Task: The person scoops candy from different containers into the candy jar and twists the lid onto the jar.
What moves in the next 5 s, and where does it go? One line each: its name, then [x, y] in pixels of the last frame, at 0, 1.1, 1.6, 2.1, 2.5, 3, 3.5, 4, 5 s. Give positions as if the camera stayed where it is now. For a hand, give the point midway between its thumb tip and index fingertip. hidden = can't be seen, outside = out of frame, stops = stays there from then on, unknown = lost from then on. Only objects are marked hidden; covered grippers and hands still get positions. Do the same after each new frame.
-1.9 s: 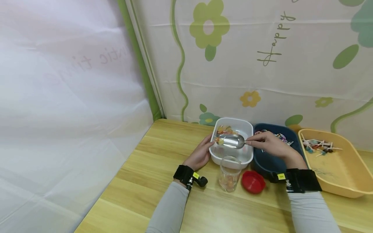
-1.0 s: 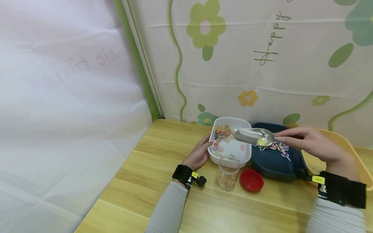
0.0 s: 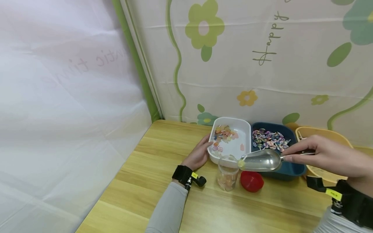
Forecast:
metal scoop: [263, 161] [245, 145] [225, 147] [225, 148] [226, 143] [234, 136] [258, 123] [271, 141] [263, 160]
pink lollipop: hidden hidden hidden hidden [219, 144] [228, 138] [264, 129] [281, 147] hidden
right hand: [287, 158] [257, 148] [236, 149] [237, 149] [240, 147] [251, 140] [280, 131] [300, 143] [286, 158]

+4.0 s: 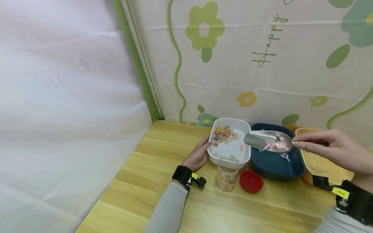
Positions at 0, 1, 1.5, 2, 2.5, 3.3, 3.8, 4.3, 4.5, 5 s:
metal scoop: [271, 141] [262, 161] [262, 157] [251, 142] [229, 140] [225, 146] [227, 143] [238, 131] [248, 126] [262, 136]
pale orange lollipop: hidden hidden hidden hidden hidden [215, 149] [221, 145] [237, 134] [254, 130] [271, 141]
right hand: [299, 143] [286, 159] [286, 156] [265, 144] [238, 144] [238, 148] [242, 146] [257, 136] [269, 132] [289, 139]

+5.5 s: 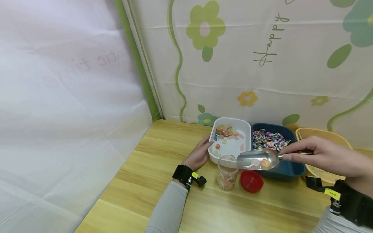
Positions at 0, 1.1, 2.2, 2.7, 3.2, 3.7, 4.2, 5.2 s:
metal scoop: [261, 159] [260, 155] [226, 139] [225, 146] [227, 145] [231, 138] [253, 134] [260, 159]
yellow lollipop: hidden hidden hidden [214, 146] [215, 145] [225, 138] [254, 137] [244, 161]
right hand: [286, 156] [283, 154] [236, 142] [238, 147] [242, 147] [250, 141] [277, 138] [285, 155]

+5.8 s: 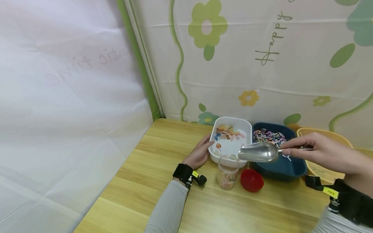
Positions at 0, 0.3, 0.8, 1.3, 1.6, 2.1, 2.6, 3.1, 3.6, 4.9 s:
metal scoop: [261, 152] [259, 146] [243, 144] [227, 144] [227, 144] [229, 142] [237, 134] [248, 140] [255, 154] [249, 144]
bright orange lollipop: [219, 146] [219, 146] [219, 146] [215, 146] [213, 145] [219, 143] [230, 135] [248, 145] [256, 158] hidden
right hand: [285, 151] [280, 148] [256, 146] [238, 146] [240, 146] [245, 144] [258, 137] [272, 141] [279, 152] [264, 145]

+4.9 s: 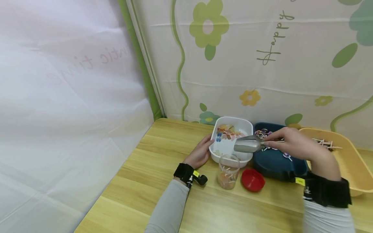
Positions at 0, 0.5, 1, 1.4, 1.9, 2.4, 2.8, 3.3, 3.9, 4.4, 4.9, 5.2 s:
metal scoop: [249, 144] [226, 150] [228, 148] [228, 144] [235, 136] [256, 136] [262, 150] [263, 160] [264, 159] [259, 145] [237, 145] [226, 143]
pale yellow lollipop: hidden hidden hidden hidden [226, 136] [249, 137] [259, 153] [253, 162] hidden hidden hidden hidden
right hand: [265, 145] [238, 152] [240, 149] [243, 147] [253, 140] [281, 140] [290, 150] [289, 158] [290, 157] [279, 148] [246, 146] [237, 146]

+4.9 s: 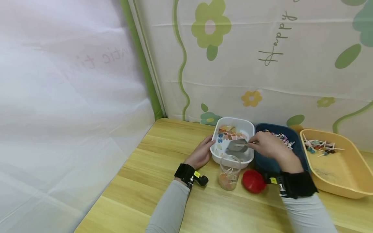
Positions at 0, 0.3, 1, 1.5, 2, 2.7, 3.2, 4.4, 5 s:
metal scoop: [238, 146] [228, 144] [229, 142] [242, 129] [263, 132] [262, 161] [262, 157] [229, 138] [229, 152]
cream lollipop: hidden hidden [219, 143] [232, 129] [266, 138] [251, 165] hidden hidden hidden
right hand: [248, 147] [238, 146] [245, 145] [261, 135] [291, 138] [285, 159] [286, 156] [238, 142] [242, 154]

